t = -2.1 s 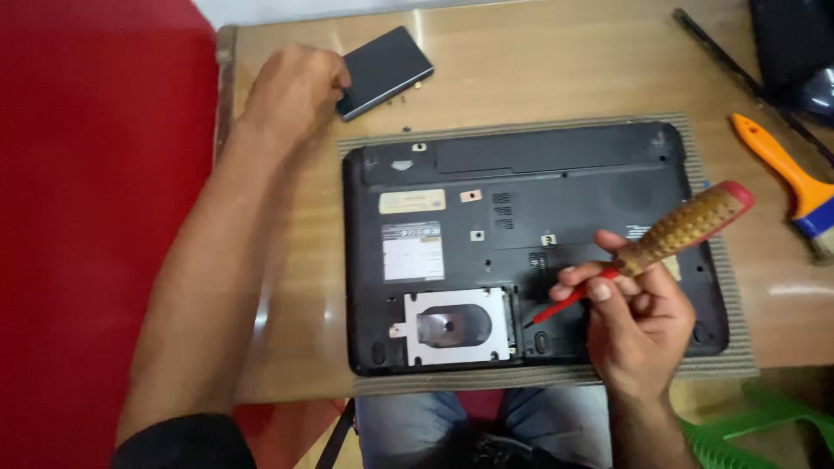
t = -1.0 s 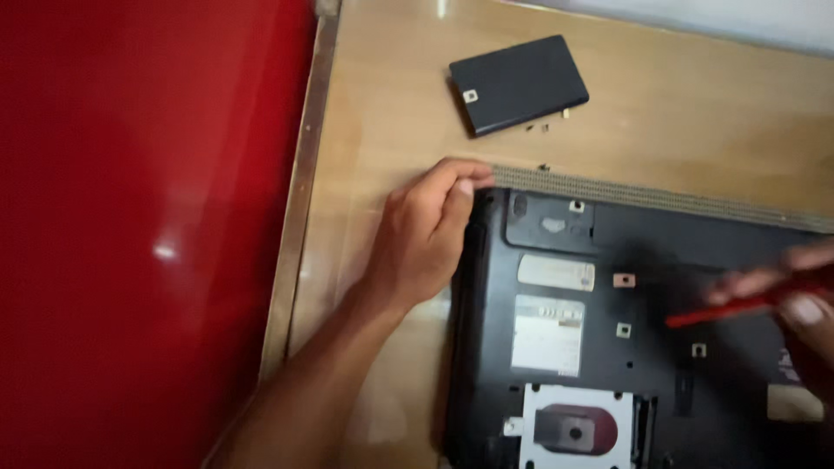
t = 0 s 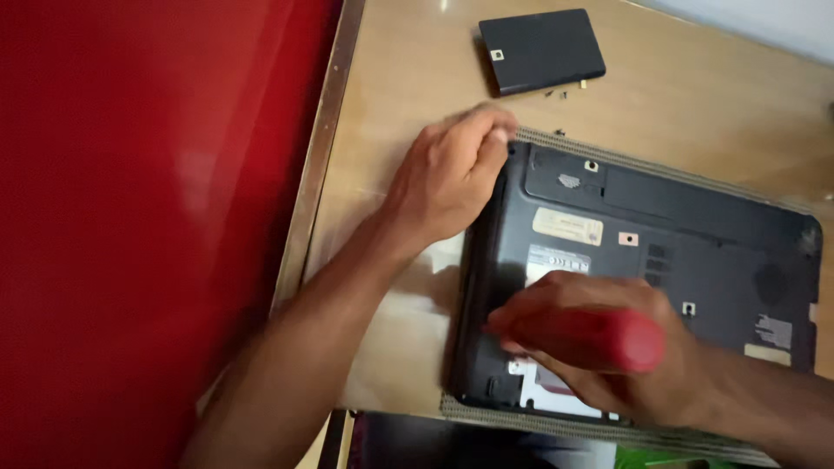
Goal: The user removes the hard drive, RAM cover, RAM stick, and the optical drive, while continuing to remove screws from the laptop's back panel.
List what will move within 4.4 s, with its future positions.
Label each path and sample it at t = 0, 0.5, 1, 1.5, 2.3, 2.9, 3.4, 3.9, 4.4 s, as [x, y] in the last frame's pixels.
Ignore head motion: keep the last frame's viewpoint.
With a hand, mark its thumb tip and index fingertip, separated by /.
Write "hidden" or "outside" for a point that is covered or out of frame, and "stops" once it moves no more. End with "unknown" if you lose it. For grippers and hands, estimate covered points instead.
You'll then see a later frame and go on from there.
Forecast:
red and amber screwdriver: [580, 336] [614, 342] [658, 350] [620, 347] [567, 341] [535, 306] [606, 348] [589, 359] [610, 323]
left hand: [495, 134]/[511, 131] outside outside/[790, 446] [781, 403]/[710, 421] [628, 405]/[681, 298] [515, 345]/[542, 319] [534, 377]/[543, 291] [582, 423]/[585, 299] [568, 351]/[555, 323]
right hand: [525, 347]/[498, 332] [540, 328]/[519, 317] [561, 331]/[567, 336] [530, 319]/[566, 344] [538, 358]/[523, 337] [524, 338]/[520, 282] [568, 374]/[617, 283] [811, 291]/[664, 119] [527, 359]/[662, 208]

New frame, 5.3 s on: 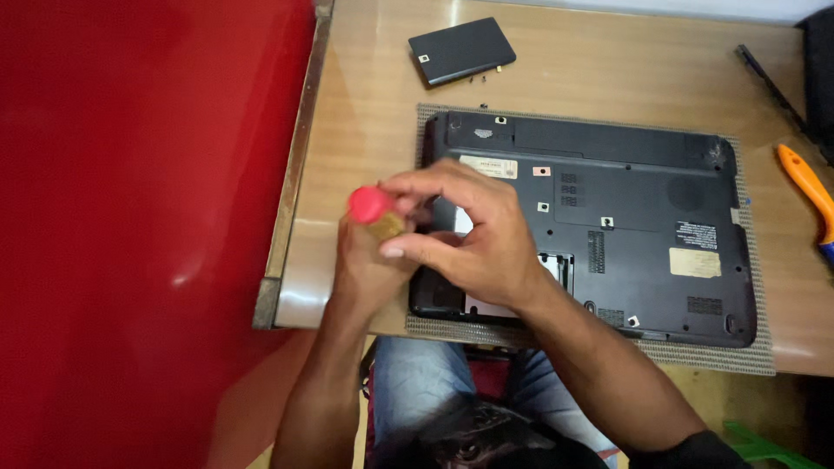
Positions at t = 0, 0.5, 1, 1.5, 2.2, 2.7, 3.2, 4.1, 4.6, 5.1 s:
red and amber screwdriver: [382, 221] [400, 206] [408, 214] [461, 220] [429, 181] [431, 177] [442, 160] [719, 97] [702, 134] [608, 76]
left hand: [437, 234]/[423, 219] [439, 237]/[445, 184] [436, 245]/[423, 220] [427, 240]/[436, 240] [420, 232]/[432, 216] [418, 231]/[432, 216] [421, 245]/[430, 220] [469, 89]/[477, 96] [463, 100]/[460, 113] [400, 78]/[402, 109]
right hand: [380, 253]/[384, 188] [389, 241]/[399, 152] [390, 236]/[390, 177] [384, 232]/[393, 146] [395, 218]/[402, 186] [402, 211]/[405, 147] [409, 194]/[421, 118] [700, 104]/[717, 65] [712, 115]/[715, 96] [619, 60]/[613, 35]

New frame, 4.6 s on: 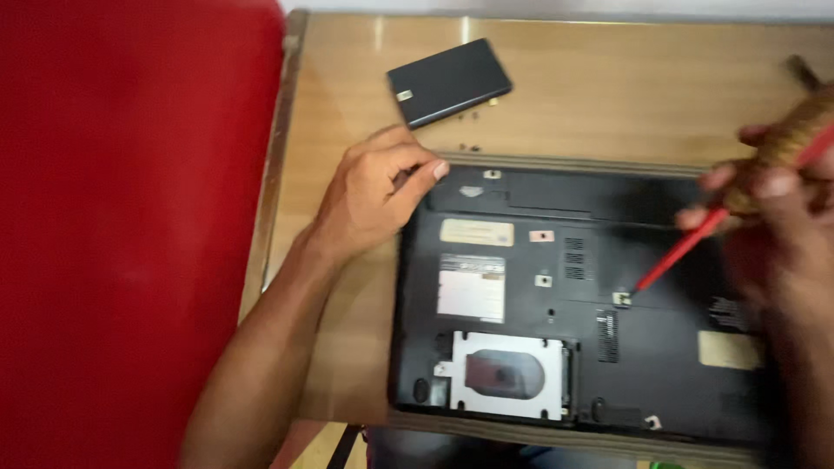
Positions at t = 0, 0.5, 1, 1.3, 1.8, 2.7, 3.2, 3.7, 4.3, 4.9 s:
red and amber screwdriver: [745, 195] [621, 131] [535, 51] [536, 45] [605, 43] outside [832, 212] [827, 218] [612, 75] [550, 88]
left hand: [441, 163]/[440, 173] [365, 137]/[373, 167] [346, 122]/[361, 161] [350, 123]/[354, 155] [367, 133]/[366, 171] [446, 188]/[410, 181] [447, 168]/[409, 172] [440, 178]/[406, 171] [436, 174]/[433, 150] [433, 176]/[428, 155]
right hand: [760, 174]/[765, 147] [635, 116]/[628, 77] [543, 55]/[544, 15] [543, 51]/[542, 17] [624, 29]/[631, 4] outside unknown

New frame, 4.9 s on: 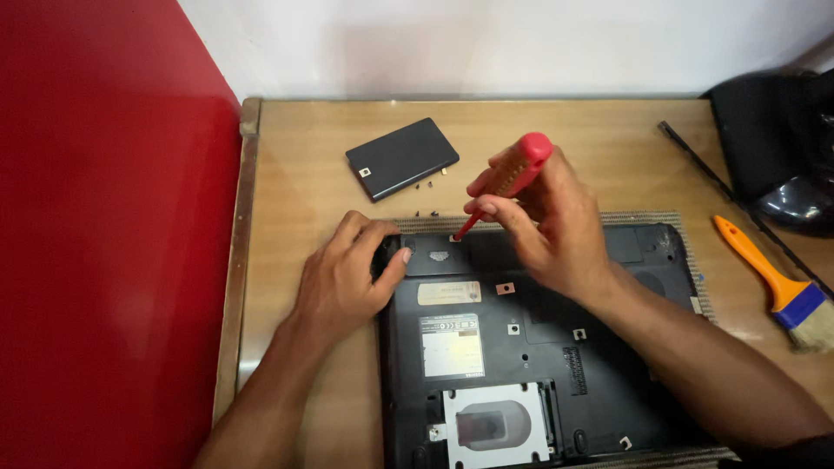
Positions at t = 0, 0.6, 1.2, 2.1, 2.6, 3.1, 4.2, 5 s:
red and amber screwdriver: [503, 186] [488, 185] [490, 173] [477, 171] [482, 211] [475, 179] [444, 197] [760, 209]
left hand: [402, 254]/[395, 234] [412, 245]/[411, 224] [474, 216]/[466, 227] [475, 222]/[463, 225] [480, 226]/[466, 220] [469, 222]/[465, 237] [452, 231]/[442, 243] [509, 255]/[494, 230]
right hand: [484, 198]/[497, 167] [462, 206]/[483, 179] [461, 185]/[500, 109] [460, 166]/[469, 123] [449, 217]/[465, 169] [481, 186]/[467, 144] [469, 215]/[484, 124] [755, 210]/[761, 191]

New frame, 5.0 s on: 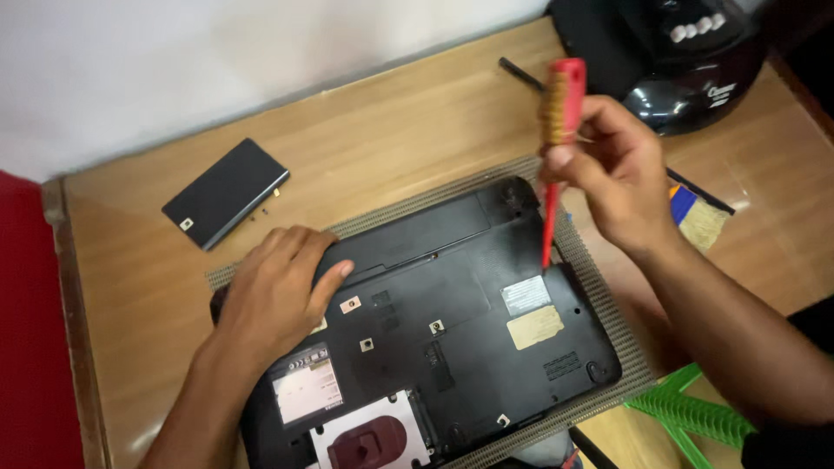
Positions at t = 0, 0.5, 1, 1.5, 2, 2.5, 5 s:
red and amber screwdriver: [558, 150] [569, 183] [564, 187] [564, 181] [582, 189] [582, 187] [635, 174]
left hand: [346, 266]/[332, 242] [346, 228]/[326, 260] [350, 232]/[342, 244] [328, 215]/[333, 230] [313, 221]/[317, 265] [372, 255]/[341, 248] [365, 276]/[331, 267]
right hand: [550, 154]/[556, 128] [571, 172]/[543, 155] [574, 175]/[537, 168] [574, 173]/[540, 169] [580, 171]/[555, 171] [586, 169]/[561, 180] [629, 187]/[634, 153]

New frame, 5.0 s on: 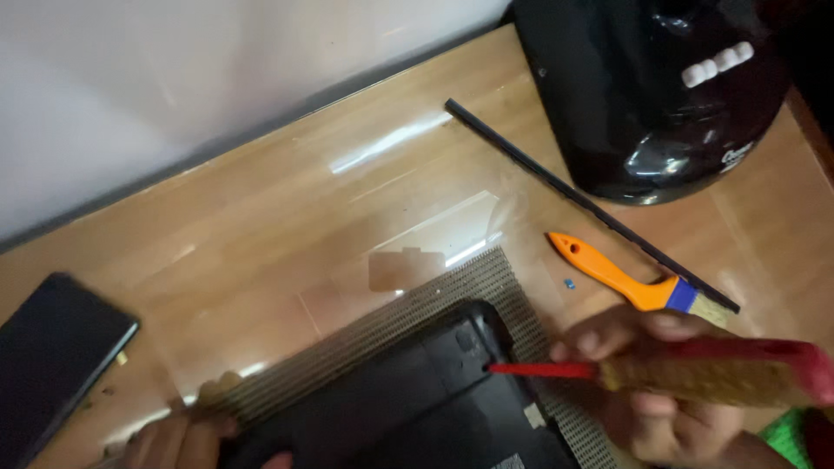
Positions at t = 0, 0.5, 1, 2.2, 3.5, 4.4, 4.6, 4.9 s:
red and amber screwdriver: [658, 374] outside [541, 372] [560, 399] [592, 441] [588, 433] [597, 444] [568, 438]
left hand: [281, 452]/[232, 431] [287, 451]/[243, 424] [514, 382]/[502, 385] [535, 399]/[497, 392] [538, 420]/[508, 398] [553, 442]/[524, 401] [555, 435]/[530, 395] [544, 429]/[515, 394]
right hand: [651, 399]/[654, 329] outside [506, 439]/[599, 425] outside outside outside outside outside

